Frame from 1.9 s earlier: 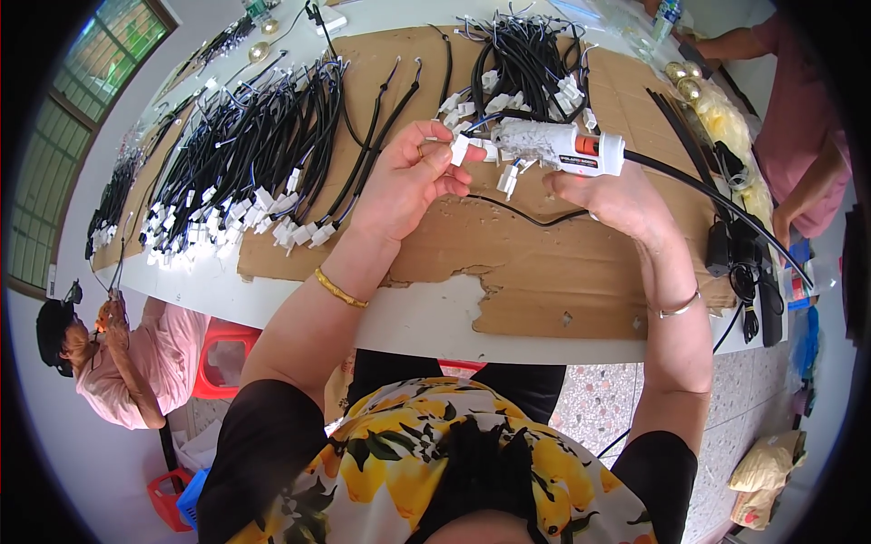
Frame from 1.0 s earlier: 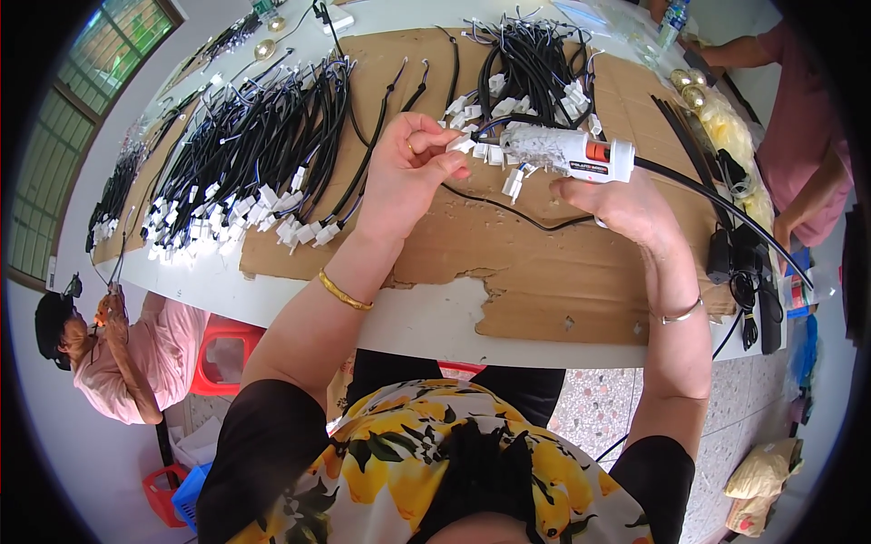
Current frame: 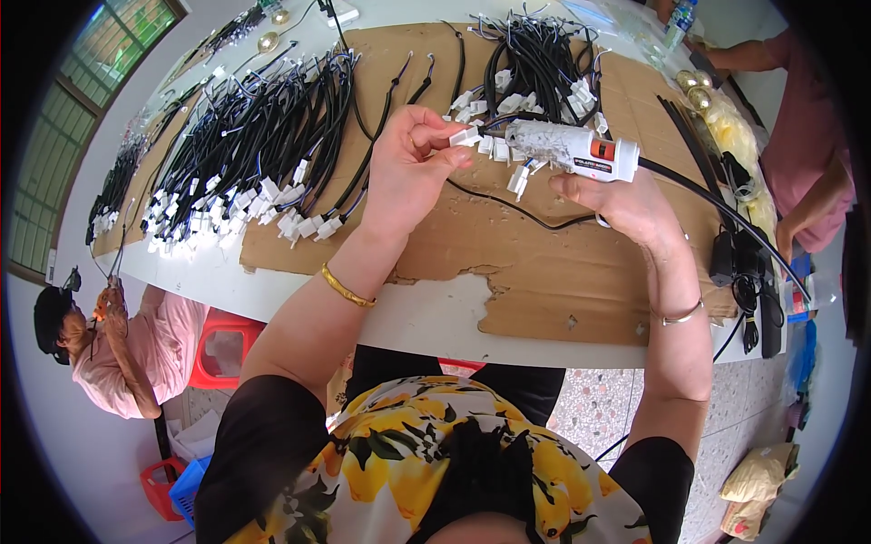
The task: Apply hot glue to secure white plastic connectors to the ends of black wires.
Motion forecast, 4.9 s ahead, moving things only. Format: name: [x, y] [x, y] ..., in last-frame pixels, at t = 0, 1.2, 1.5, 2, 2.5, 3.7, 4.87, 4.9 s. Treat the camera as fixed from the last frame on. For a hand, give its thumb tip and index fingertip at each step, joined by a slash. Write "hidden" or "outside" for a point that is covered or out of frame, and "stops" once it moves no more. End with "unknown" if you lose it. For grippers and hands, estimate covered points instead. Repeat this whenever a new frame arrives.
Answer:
left hand: [461, 147]/[447, 124] [463, 151]/[447, 126] [464, 153]/[447, 127] [462, 148]/[444, 124] [459, 143]/[450, 130] [444, 137]/[456, 131] [462, 153]/[449, 129] [462, 153]/[450, 130]

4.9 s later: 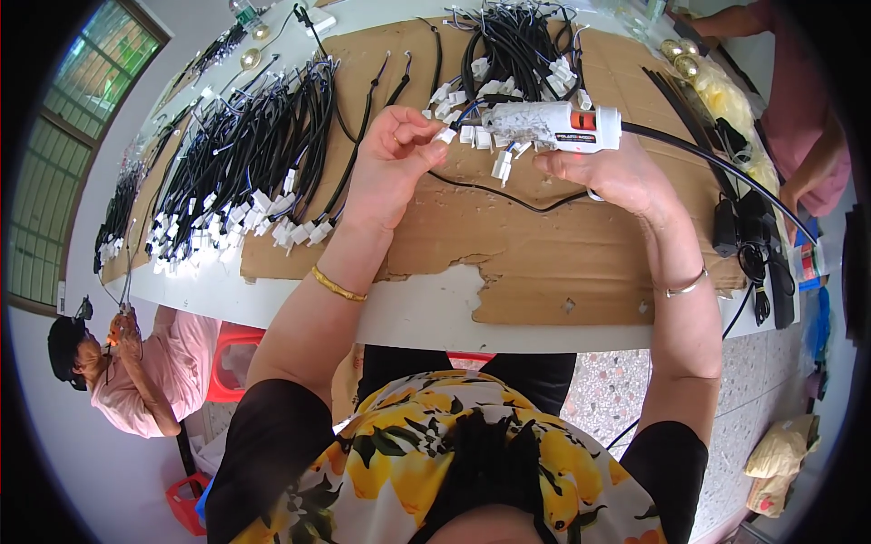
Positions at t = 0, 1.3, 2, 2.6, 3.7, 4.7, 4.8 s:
white hot glue gun: [554, 126] [624, 80] [633, 78] [608, 87] [607, 87] [619, 80] [612, 83]
black wire with white connector: [490, 99] [523, 96] [400, 103] [291, 127] [348, 147] stops
black wire with white connector: hidden hidden hidden hidden hidden [545, 50] [580, 73]
left hand: [441, 146]/[427, 124] [439, 114]/[415, 100] [214, 62]/[189, 69] [267, 205]/[252, 204] [324, 252]/[303, 244] [521, 116]/[500, 95] [521, 116]/[497, 93]
right hand: [543, 167]/[545, 148] [593, 112]/[588, 115] [603, 98]/[600, 102] [585, 114]/[583, 109] [580, 110]/[570, 115] [595, 100]/[583, 108] [585, 109]/[575, 114]

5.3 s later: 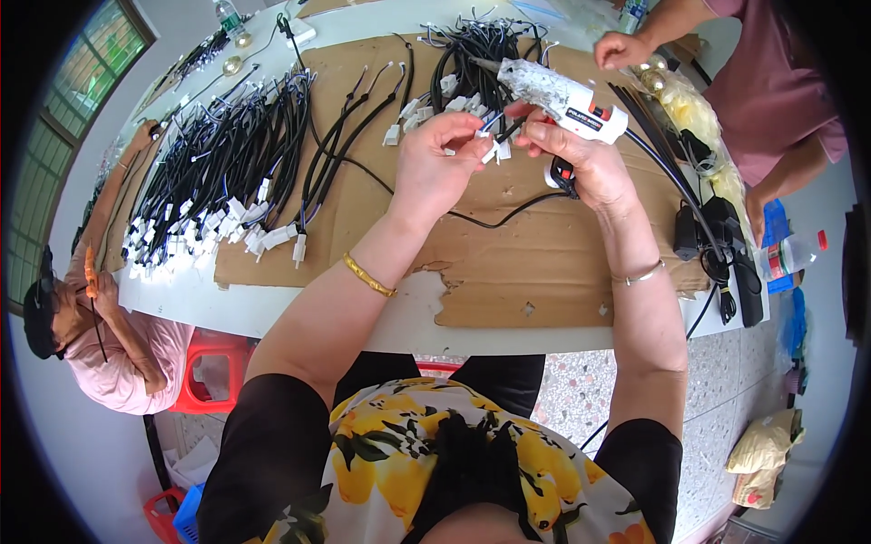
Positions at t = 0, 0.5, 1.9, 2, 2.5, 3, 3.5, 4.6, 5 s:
white hot glue gun: [562, 101] [588, 89] [606, 80] [592, 109] [606, 142] [615, 140] [618, 145] [611, 156] [561, 149]
black wire with white connector: [517, 120] [552, 112] [434, 51] [439, 51] [440, 49] [443, 50] [441, 50] [449, 56] [463, 56]
left hand: [484, 143]/[478, 125] [520, 179]/[534, 156] [445, 137]/[451, 125] [448, 135]/[456, 124] [451, 127]/[457, 116] [452, 130]/[459, 126] [456, 140]/[457, 135] [452, 144]/[461, 137] [450, 143]/[450, 127]
right hand: [532, 130]/[527, 128] [558, 109]/[544, 104] [583, 106]/[566, 106] [577, 134]/[562, 135] [586, 171]/[575, 165] [600, 168]/[588, 166] [603, 179]/[593, 174] [583, 191]/[574, 173] [528, 182]/[532, 163]

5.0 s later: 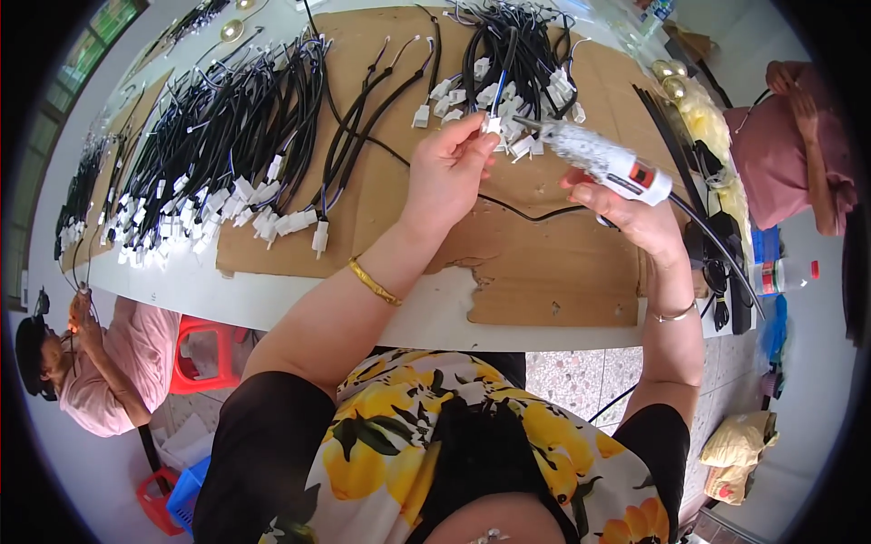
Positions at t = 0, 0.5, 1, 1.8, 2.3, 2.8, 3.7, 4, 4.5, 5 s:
white hot glue gun: [606, 162] [632, 167] [670, 147] [707, 169] [706, 166] [653, 107] [579, 154] [573, 155] [579, 158] [585, 161]
black wire with white connector: [513, 48] [514, 37] [496, 28] [521, 30] [523, 26] [477, 36] [517, 47] [516, 48] [516, 58] [523, 63]
left hand: [489, 136]/[488, 119] [497, 129]/[496, 117] [498, 121]/[496, 110] [528, 129]/[526, 121] [531, 129]/[528, 124] [501, 128]/[509, 125] [484, 134]/[480, 115] [484, 137]/[480, 117] [484, 142]/[480, 121] [486, 144]/[482, 123]
right hand: [573, 192]/[572, 169] [611, 195]/[598, 182] [656, 164]/[635, 160] [691, 170]/[671, 162] [691, 174]/[673, 162] [636, 139]/[621, 119] [554, 189]/[554, 169] [549, 186]/[550, 169] [552, 187]/[561, 176] [557, 190]/[569, 174]

